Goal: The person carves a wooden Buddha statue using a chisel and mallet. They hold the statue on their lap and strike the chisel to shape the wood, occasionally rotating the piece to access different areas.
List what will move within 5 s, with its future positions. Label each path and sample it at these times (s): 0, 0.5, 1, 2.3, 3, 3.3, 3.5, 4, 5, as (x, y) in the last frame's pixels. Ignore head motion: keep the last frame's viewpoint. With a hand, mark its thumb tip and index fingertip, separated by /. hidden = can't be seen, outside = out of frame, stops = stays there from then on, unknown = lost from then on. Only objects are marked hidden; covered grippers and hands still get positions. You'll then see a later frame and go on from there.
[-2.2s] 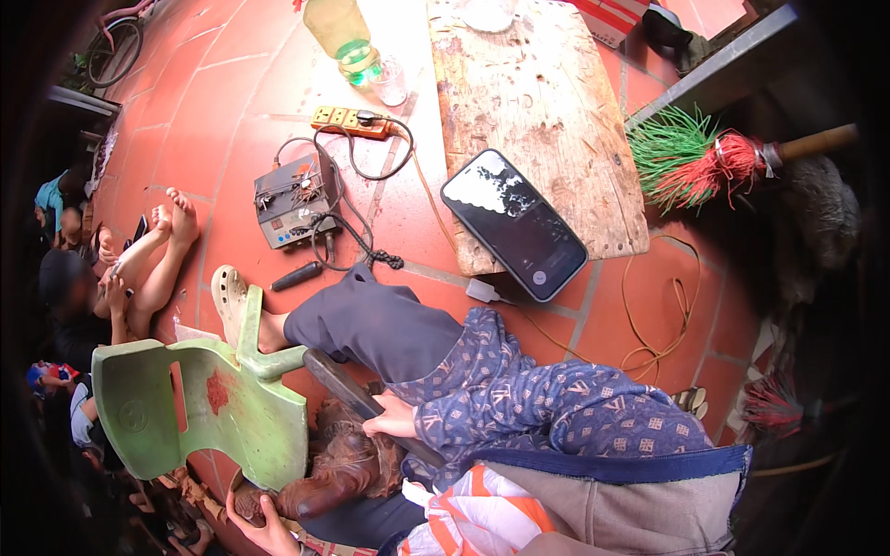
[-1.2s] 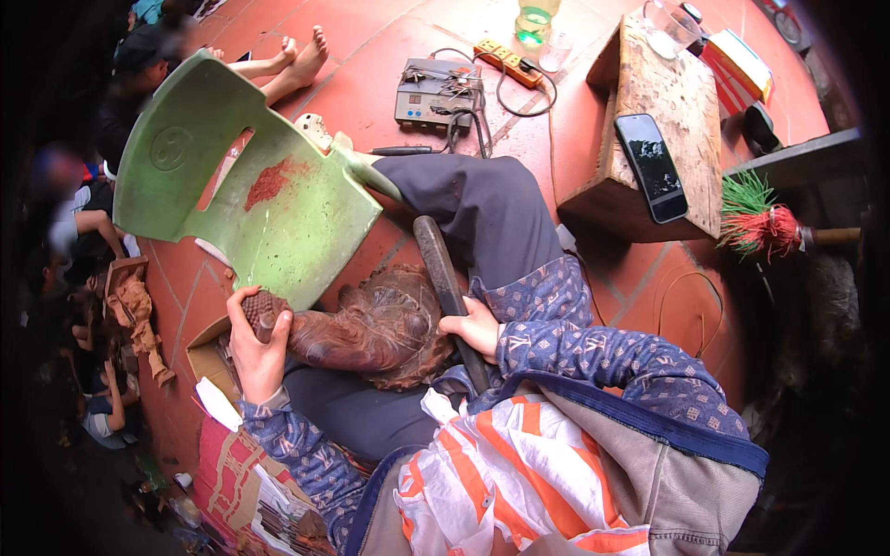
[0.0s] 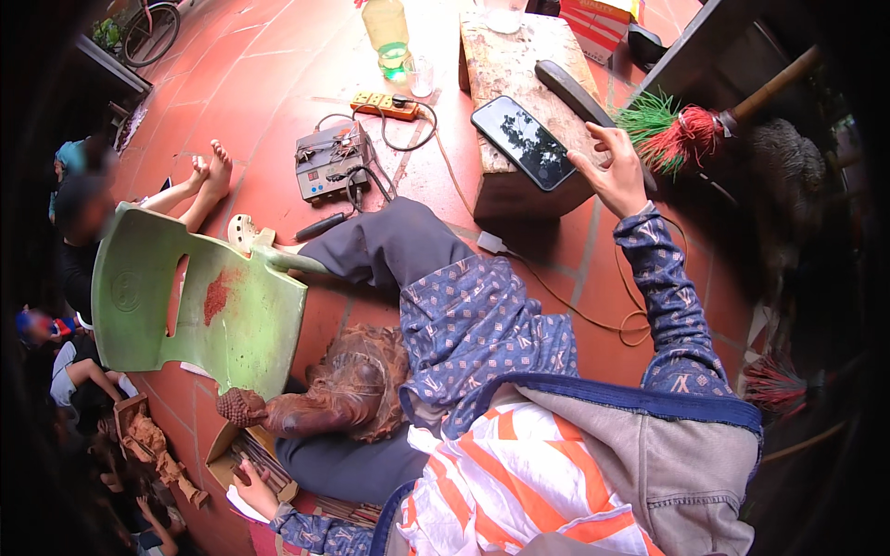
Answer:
black smartphone: (524, 142) (530, 140) (526, 143) (517, 172) (545, 419) outside (396, 545) (380, 519) (382, 494)
wooden-handled chisel: hidden hidden hidden hidden (286, 458) (293, 455) (292, 451) (293, 456) (198, 446)
left hand: (242, 459)/(244, 462) (278, 444)/(274, 455) (275, 447)/(269, 455) (276, 463)/(269, 467) (291, 452)/(288, 460) (293, 450)/(292, 457) (291, 448)/(291, 454) (290, 450)/(291, 457) (194, 427)/(203, 420)
right hand: (570, 156)/(588, 126) (575, 160)/(571, 150) (572, 177)/(550, 178) (578, 200)/(508, 200) (616, 390)/(589, 356) (575, 457)/(518, 468) (550, 463)/(482, 467) (536, 454)/(462, 452) (523, 451)/(494, 449)

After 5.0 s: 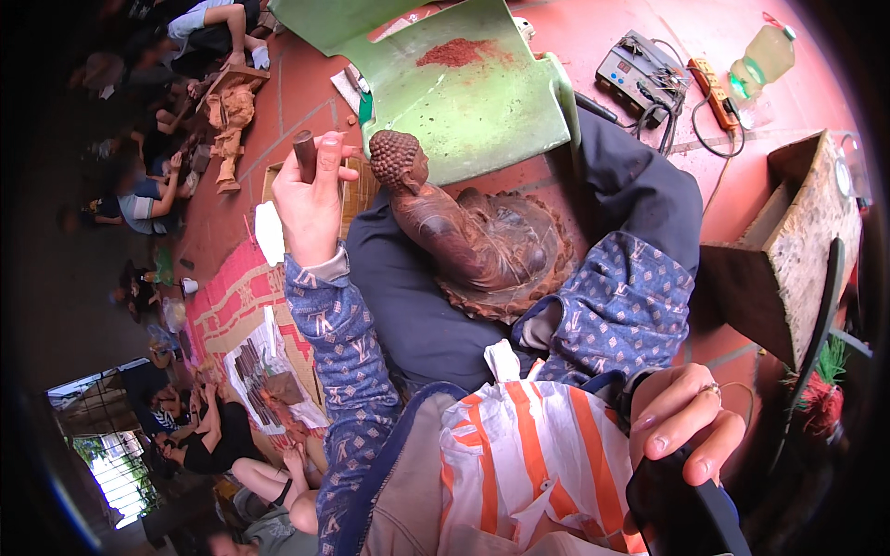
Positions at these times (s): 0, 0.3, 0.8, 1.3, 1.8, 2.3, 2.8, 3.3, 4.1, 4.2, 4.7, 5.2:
black smartphone: (684, 509) (671, 505) (671, 500) (662, 508) (568, 518) (490, 519) (493, 516) (453, 530) (484, 528) (481, 527) (493, 536) (547, 551)
wooden-handled chisel: (306, 157) (399, 228) (511, 280) (304, 308) (360, 376) hidden hidden hidden hidden hidden hidden hidden
left hand: (326, 137)/(337, 138) (420, 271)/(408, 203) (522, 303)/(522, 252) (310, 305)/(309, 305) (374, 382)/(373, 383) (386, 324)/(375, 320) (386, 413)/(386, 417) (426, 434)/(427, 437) (452, 417)/(439, 422) (439, 409)/(431, 417) (384, 379)/(384, 380) (377, 389)/(378, 387)
right hand: (666, 500)/(674, 489) (659, 494)/(663, 478) (674, 486)/(670, 464) (672, 496)/(654, 472) (555, 504)/(553, 483) (500, 513)/(479, 479) (513, 495)/(478, 475) (472, 520)/(439, 493) (498, 506)/(470, 492) (498, 511)/(466, 492) (521, 529)/(475, 503) (547, 543)/(527, 524)

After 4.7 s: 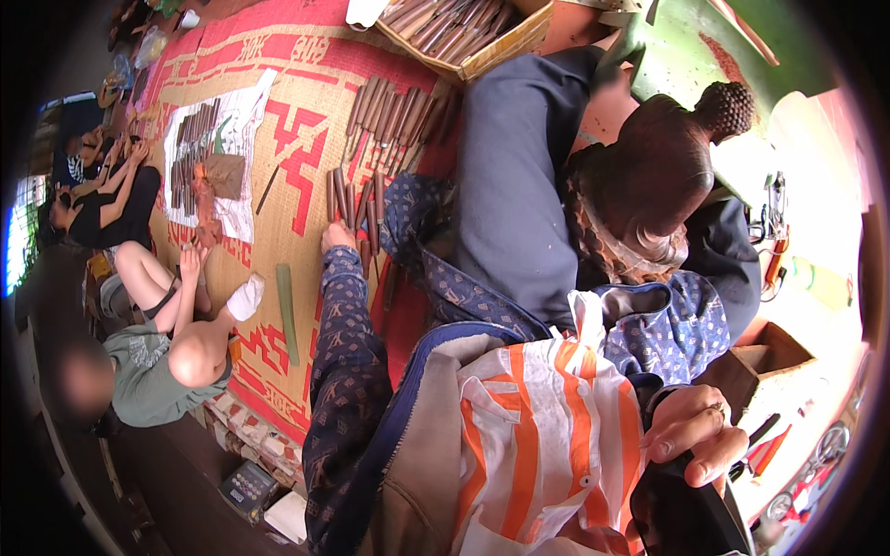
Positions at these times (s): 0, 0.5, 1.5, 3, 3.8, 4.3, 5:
black smartphone: (687, 514) (717, 523) (733, 484) (731, 484) (730, 498) (727, 495) (732, 481)
wooden-handled chisel: hidden (322, 199) (711, 21) (686, 111) (702, 70) (682, 46) (732, 35)
left hand: (347, 217)/(346, 217) (332, 222)/(333, 222) (721, 87)/(709, 78) (719, 110)/(719, 103) (726, 104)/(729, 106) (698, 99)/(695, 85) (736, 83)/(718, 74)
right hand: (708, 506)/(695, 481) (702, 519)/(720, 500) (709, 475)/(739, 473) (711, 468)/(734, 477) (710, 489)/(738, 490) (707, 487)/(733, 487) (714, 468)/(734, 475)

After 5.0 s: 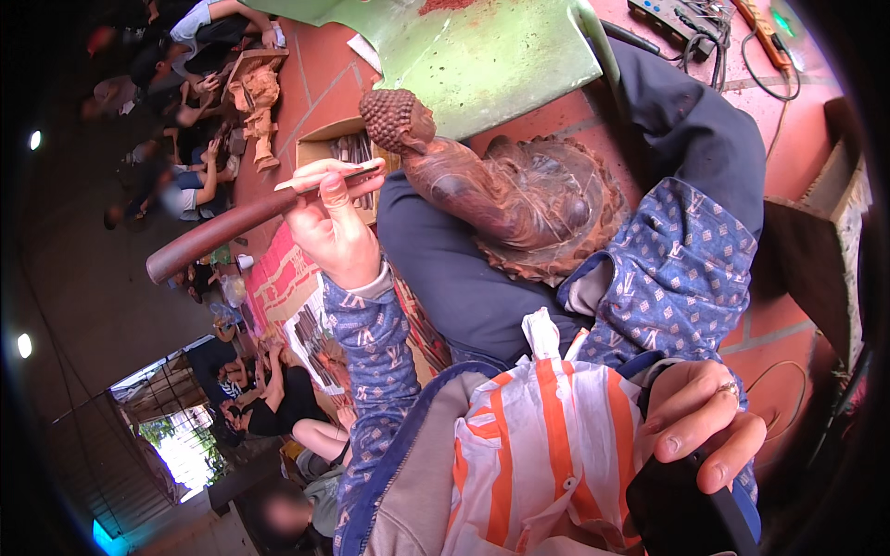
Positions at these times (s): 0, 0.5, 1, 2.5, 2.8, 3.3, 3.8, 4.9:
wooden-handled chisel: (271, 206) (298, 212) (291, 194) (312, 223) (323, 229) (341, 228) (327, 234) (314, 212)
left hand: (328, 169)/(330, 173) (351, 161)/(342, 171) (354, 144)/(346, 152) (359, 159)/(352, 171) (368, 157)/(362, 166) (384, 179)/(376, 189) (359, 173)/(351, 189) (350, 174)/(342, 181)
right hand: (642, 488)/(672, 505) (657, 483)/(669, 492) (649, 473)/(668, 500) (684, 490)/(679, 488) (683, 488)/(682, 485) (661, 487)/(666, 492) (647, 480)/(662, 494) (701, 496)/(695, 472)

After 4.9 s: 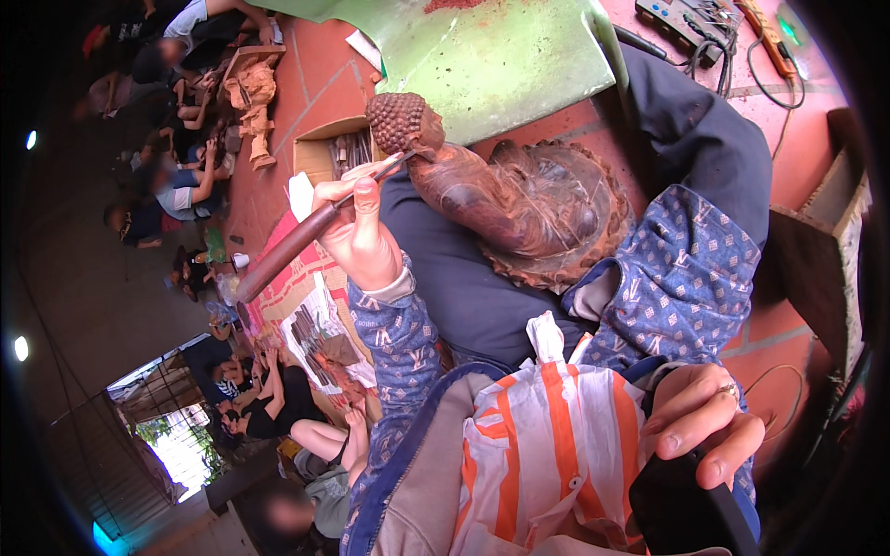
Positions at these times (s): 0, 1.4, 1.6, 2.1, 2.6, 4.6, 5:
black smartphone: (688, 509) (630, 541) (629, 538) (631, 536) (635, 535) (681, 509) (689, 505)
wooden-handled chisel: (323, 220) (464, 273) (453, 266) (429, 270) (408, 267) (432, 367) (535, 282)
left hand: (360, 181)/(351, 187) (518, 377)/(482, 319) (508, 357)/(468, 309) (467, 358)/(443, 314) (480, 326)/(445, 311) (510, 382)/(487, 331) (553, 316)/(556, 251)
right hand: (706, 497)/(702, 477) (658, 534)/(641, 516) (660, 531)/(639, 513) (660, 528)/(643, 509) (660, 531)/(646, 509) (702, 505)/(694, 485) (711, 496)/(703, 472)

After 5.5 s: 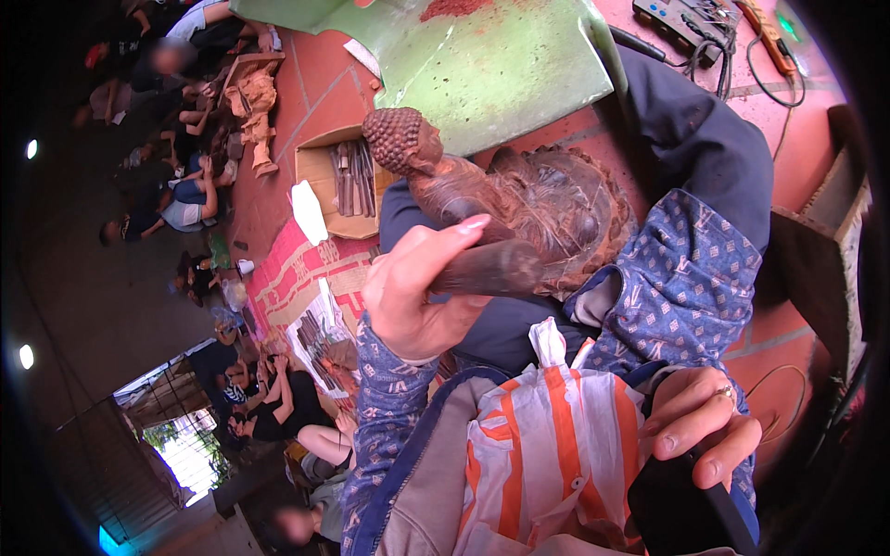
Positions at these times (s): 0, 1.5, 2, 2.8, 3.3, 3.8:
black smartphone: (686, 509) (700, 503) (704, 501) (708, 489) (709, 478) (707, 517)
dark wooden Buddha statue: (501, 202) (501, 202) (501, 202) (501, 202) (521, 189) (609, 214)
wooden-handled chisel: (459, 271) (494, 269) (488, 266) (465, 263) (451, 245) (588, 375)
left hand: (500, 305)/(462, 218) (551, 350)/(500, 291) (554, 316)/(489, 279) (509, 304)/(476, 282) (496, 292)/(458, 267) (587, 480)/(568, 394)
right hand: (709, 497)/(700, 478) (702, 502)/(715, 471) (678, 499)/(714, 473) (711, 494)/(721, 454) (722, 478)/(724, 441) (712, 502)/(717, 495)

